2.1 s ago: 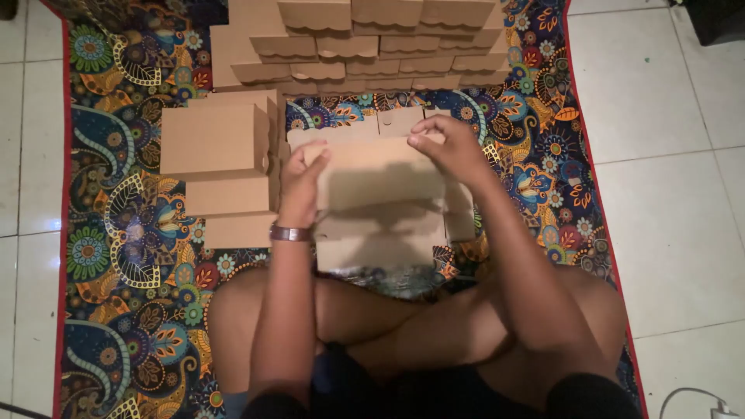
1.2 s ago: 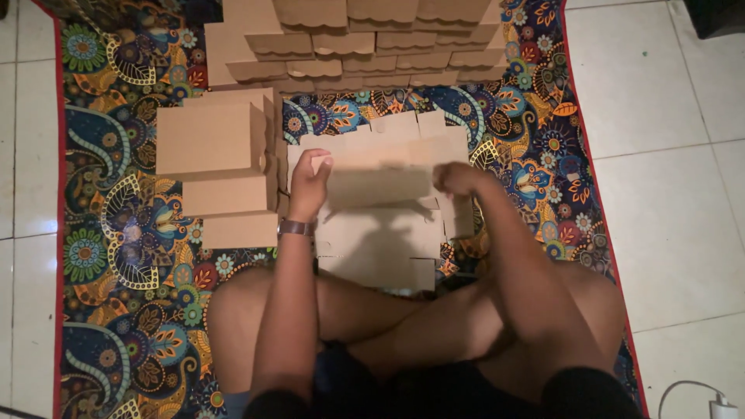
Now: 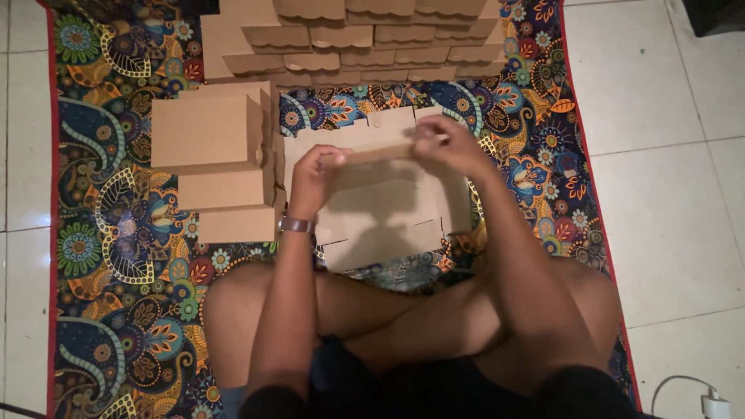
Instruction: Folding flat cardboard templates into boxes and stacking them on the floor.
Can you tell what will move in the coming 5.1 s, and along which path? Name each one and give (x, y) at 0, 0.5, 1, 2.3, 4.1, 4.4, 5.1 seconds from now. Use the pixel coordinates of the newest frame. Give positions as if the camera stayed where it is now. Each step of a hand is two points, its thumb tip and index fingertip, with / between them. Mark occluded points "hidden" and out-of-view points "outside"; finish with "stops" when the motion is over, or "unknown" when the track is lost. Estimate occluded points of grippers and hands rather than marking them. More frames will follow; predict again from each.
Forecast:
brown cardboard box template with scalloped lid: (375, 177) (370, 188) (374, 198) (380, 224) (363, 167) (362, 165) (375, 158)
left hand: (348, 158)/(345, 152) (341, 193)/(351, 185) (356, 201)/(367, 180) (381, 243)/(371, 228) unknown
right hand: (414, 148)/(417, 125) (391, 176)/(391, 173) (380, 197)/(372, 170) (367, 221)/(361, 206) (414, 179)/(423, 173) (410, 174)/(420, 169) (436, 165)/(433, 168)

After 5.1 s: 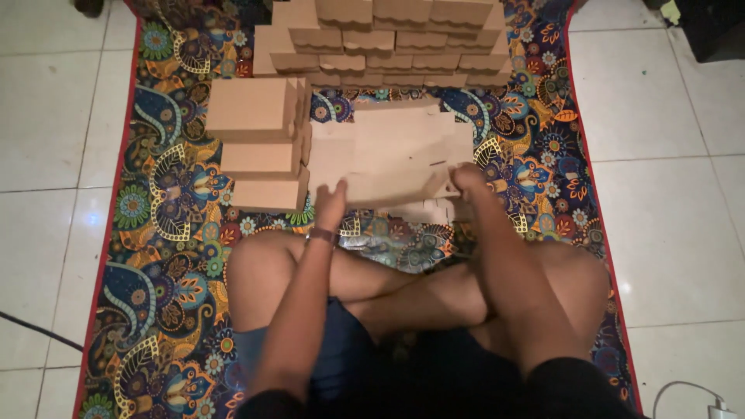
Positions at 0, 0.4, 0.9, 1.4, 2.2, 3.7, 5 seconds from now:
left hand: (347, 178)/(327, 184) (357, 219)/(359, 211) (358, 195)/(354, 192) (382, 201)/(373, 189) (393, 203)/(387, 203) (394, 196)/(399, 191) (362, 169)/(340, 175)
right hand: (451, 169)/(448, 172) (439, 177)/(445, 181) (386, 211)/(389, 212) (388, 204)/(389, 201) (388, 212)/(380, 201) (404, 197)/(410, 182) (422, 201)/(431, 174)

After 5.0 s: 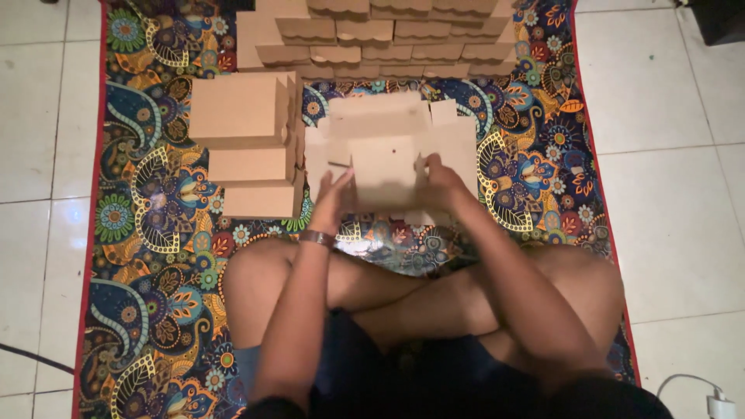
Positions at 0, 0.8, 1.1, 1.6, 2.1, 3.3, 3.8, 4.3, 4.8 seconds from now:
brown cardboard box template with scalloped lid: (382, 157) (416, 165) (412, 168) (405, 171) (398, 171) (387, 161) (369, 168) (370, 170) (374, 175)
left hand: (350, 166)/(328, 171) (376, 187)/(370, 180) (373, 186)/(375, 193) (373, 188)/(375, 192) (384, 188)/(381, 185) (348, 171)/(349, 166) (405, 187)/(388, 188) (388, 184)/(390, 174) (403, 193)/(406, 184)
right hand: (415, 198)/(424, 168) (403, 172)/(400, 168) (391, 178)/(386, 182) (388, 189)/(385, 184) (387, 186)/(387, 179) (424, 176)/(431, 156) (392, 215)/(402, 176) (398, 196)/(409, 190) (409, 187)/(410, 193)

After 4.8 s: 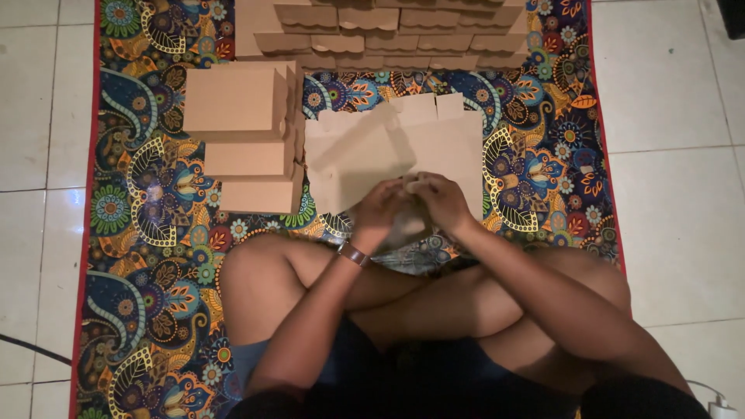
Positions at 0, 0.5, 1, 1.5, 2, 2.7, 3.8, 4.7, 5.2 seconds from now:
brown cardboard box template with scalloped lid: (372, 172) (370, 172) (371, 176) (388, 176) (380, 185) (412, 167) (412, 172) (423, 174) (424, 173)
left hand: (403, 191)/(406, 181) (400, 195)/(404, 182) (410, 193)/(409, 186) (355, 168)/(330, 154) (320, 156)/(310, 148) (389, 189)/(398, 191) (400, 183)/(397, 180) (409, 187)/(388, 167) (404, 194)/(383, 162)
right hand: (409, 186)/(410, 191) (409, 178)/(403, 184) (405, 191)/(414, 184) (417, 193)/(420, 180) (423, 204)/(420, 187) (408, 182)/(411, 192) (404, 186)/(404, 183) (410, 190)/(408, 189) (412, 191)/(415, 187)

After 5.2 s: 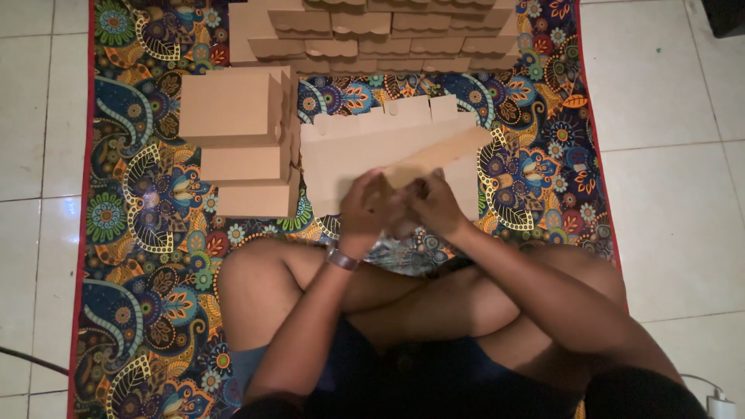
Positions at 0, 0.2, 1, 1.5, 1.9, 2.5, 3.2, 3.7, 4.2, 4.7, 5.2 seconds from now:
brown cardboard box template with scalloped lid: (419, 177) (396, 180) (383, 197) (374, 196) (370, 193) (365, 196) (366, 188) (373, 188) (383, 182) (386, 175) (379, 177)
left hand: (399, 198)/(378, 166) (337, 164)/(338, 154) (359, 161)/(324, 139) (394, 189)/(386, 193) (393, 187)/(385, 185) (395, 192)/(399, 186) (397, 193)/(390, 171) (408, 198)/(398, 178) (357, 173)/(306, 146) (346, 180)/(345, 152) (339, 185)/(345, 175)
right hand: (407, 194)/(410, 190) (421, 164)/(437, 154) (437, 165)/(435, 161) (413, 190)/(412, 182) (402, 189)/(408, 184) (400, 189)/(404, 186) (402, 192)/(408, 179) (398, 198)/(408, 183) (422, 169)/(432, 133) (424, 171)/(420, 141) (424, 183)/(413, 171)

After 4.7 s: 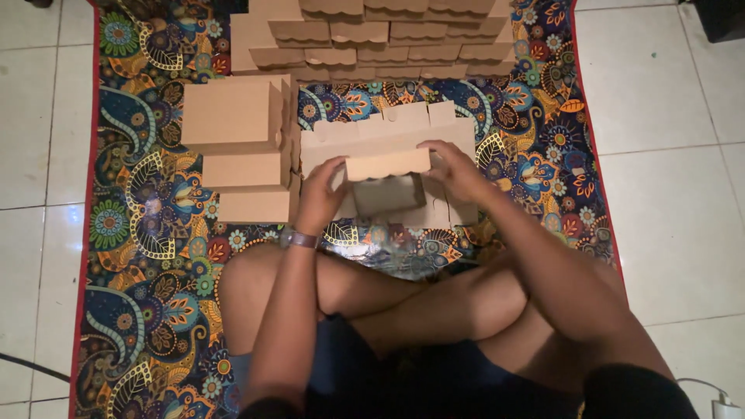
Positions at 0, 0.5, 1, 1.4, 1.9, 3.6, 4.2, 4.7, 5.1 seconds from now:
brown cardboard box template with scalloped lid: (388, 180) (381, 183) (379, 186) (380, 187) (380, 184) (373, 161) (388, 155) (393, 169) (392, 112)
left hand: (348, 185)/(347, 158) (341, 190)/(347, 181) (342, 195)/(348, 183) (361, 190)/(352, 173) (360, 190)/(352, 173) (383, 183)/(376, 160) (402, 179)/(422, 170) (373, 176)/(353, 148) (337, 159)/(342, 138)
right hand: (425, 176)/(421, 147) (426, 188)/(414, 177) (418, 197)/(402, 188) (411, 215)/(390, 186) (403, 219)/(385, 185) (577, 397)/(587, 394) (526, 319)/(543, 331) (432, 234)/(409, 178) (423, 162)/(412, 132)

